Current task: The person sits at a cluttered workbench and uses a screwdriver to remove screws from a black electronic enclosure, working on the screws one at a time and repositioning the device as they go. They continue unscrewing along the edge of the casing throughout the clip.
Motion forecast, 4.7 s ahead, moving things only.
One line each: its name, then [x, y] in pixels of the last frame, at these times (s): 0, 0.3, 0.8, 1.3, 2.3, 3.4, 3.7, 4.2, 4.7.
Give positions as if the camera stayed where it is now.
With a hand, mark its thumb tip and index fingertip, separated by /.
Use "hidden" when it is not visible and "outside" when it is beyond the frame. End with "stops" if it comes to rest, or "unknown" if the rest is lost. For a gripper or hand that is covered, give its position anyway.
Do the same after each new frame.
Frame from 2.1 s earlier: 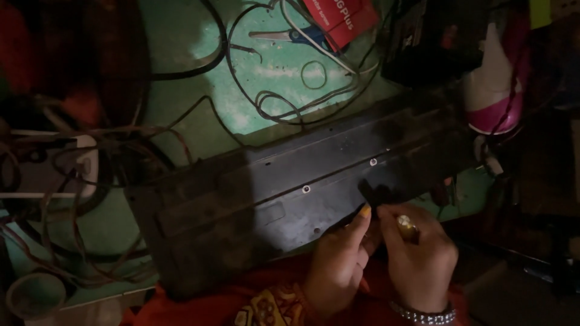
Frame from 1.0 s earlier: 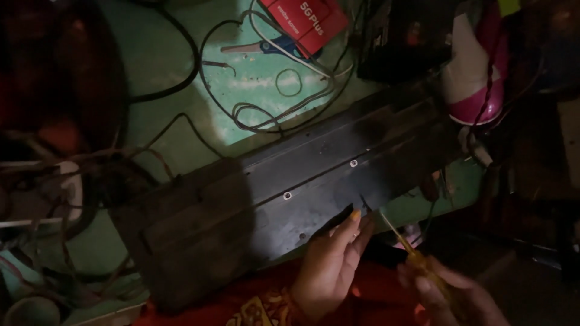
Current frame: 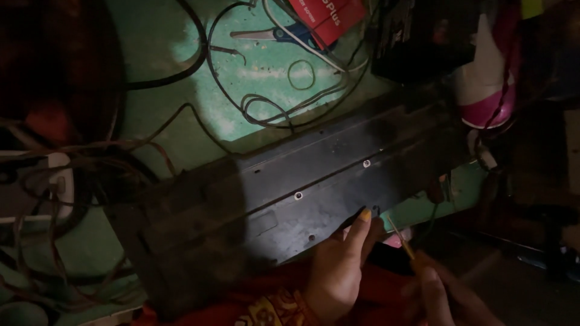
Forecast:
yellow-handled screwdriver: [414, 257] [412, 254] [408, 248] [408, 235] [403, 229] hidden hidden hidden [439, 217]
black keyboard casing: [298, 196] [301, 196] [300, 194] [301, 192] [305, 193] [302, 191] [304, 191] [306, 186] [298, 186]
left hand: [360, 215]/[371, 218] [364, 216]/[378, 215] [361, 217]/[372, 223] [359, 214]/[372, 217] [359, 213]/[377, 217] [358, 210]/[377, 212] [360, 210]/[377, 216] [365, 214]/[374, 224] [358, 207]/[366, 206]
right hand: [436, 264]/[430, 257] [430, 260]/[427, 256] [423, 263]/[423, 248] [415, 246]/[412, 235] [414, 234]/[406, 230] [444, 228]/[397, 199] [431, 229]/[399, 205] [375, 210]/[365, 192] [455, 242]/[450, 221]

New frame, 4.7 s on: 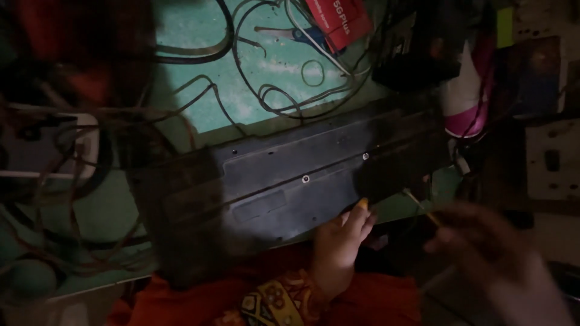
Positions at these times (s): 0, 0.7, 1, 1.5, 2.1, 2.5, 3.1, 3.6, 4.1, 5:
yellow-handled screwdriver: [433, 218] [404, 226] [398, 224] [403, 207] [408, 187] [397, 205] [420, 207] [407, 231] [404, 228] [392, 203]
left hand: [361, 204]/[367, 205] [364, 204]/[369, 210] [358, 209]/[366, 220] [354, 214]/[368, 216] [357, 205]/[368, 216] [365, 207]/[378, 210] [365, 210]/[371, 209] [366, 208]/[370, 213] [363, 208]/[370, 207] [357, 208]/[365, 210]
right hand: [447, 241]/[442, 223] [407, 241]/[411, 226] [405, 238]/[403, 224] [416, 223]/[398, 208] [432, 205]/[429, 198] [381, 205]/[382, 202] [406, 217]/[410, 200] [422, 236]/[407, 227] [412, 239]/[406, 226] [421, 212]/[395, 200]

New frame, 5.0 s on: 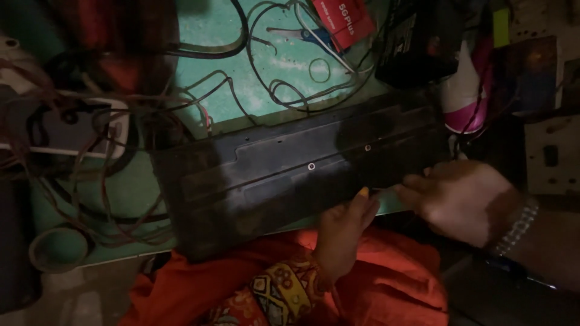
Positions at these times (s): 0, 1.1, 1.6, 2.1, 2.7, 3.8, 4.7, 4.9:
yellow-handled screwdriver: [395, 187] [393, 189] [416, 191] [450, 117] [289, 143] [263, 122] [275, 131] [283, 132]
black keyboard casing: [311, 167] [320, 170] [318, 170] [326, 162] [306, 152] [296, 158] stops
left hand: [362, 194]/[370, 197] [370, 195]/[377, 193] [370, 196]/[375, 199] [335, 169]/[331, 163] [234, 163]/[220, 106] [243, 143]/[223, 129] [244, 141]/[235, 130] [244, 139]/[236, 131]
right hand: [424, 195]/[398, 184] [386, 191]/[393, 188] [407, 197]/[411, 180] [458, 142]/[465, 128] [308, 150]/[306, 134] [258, 126]/[265, 154] [271, 139]/[276, 140] [305, 150]/[281, 128]

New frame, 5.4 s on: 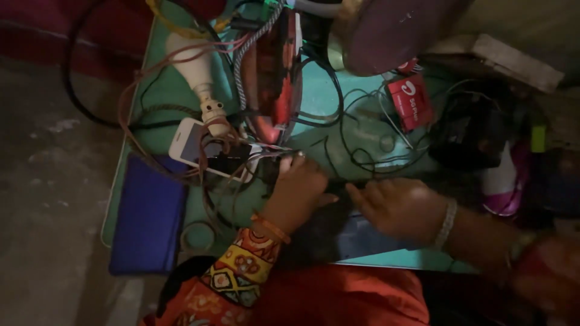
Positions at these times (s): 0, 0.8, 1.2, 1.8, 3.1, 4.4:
yellow-handled screwdriver: hidden hidden hidden [383, 217] [353, 179] [433, 222]
left hand: [333, 201]/[322, 184] [325, 195]/[320, 187] [328, 196]/[329, 188] [336, 205]/[315, 190] [335, 199]/[322, 183] [353, 199]/[356, 161]
right hand: [375, 207]/[351, 186] [362, 214]/[357, 205] [356, 193]/[355, 185] [388, 228]/[383, 219] [350, 187]/[354, 190] [440, 245]/[450, 230]

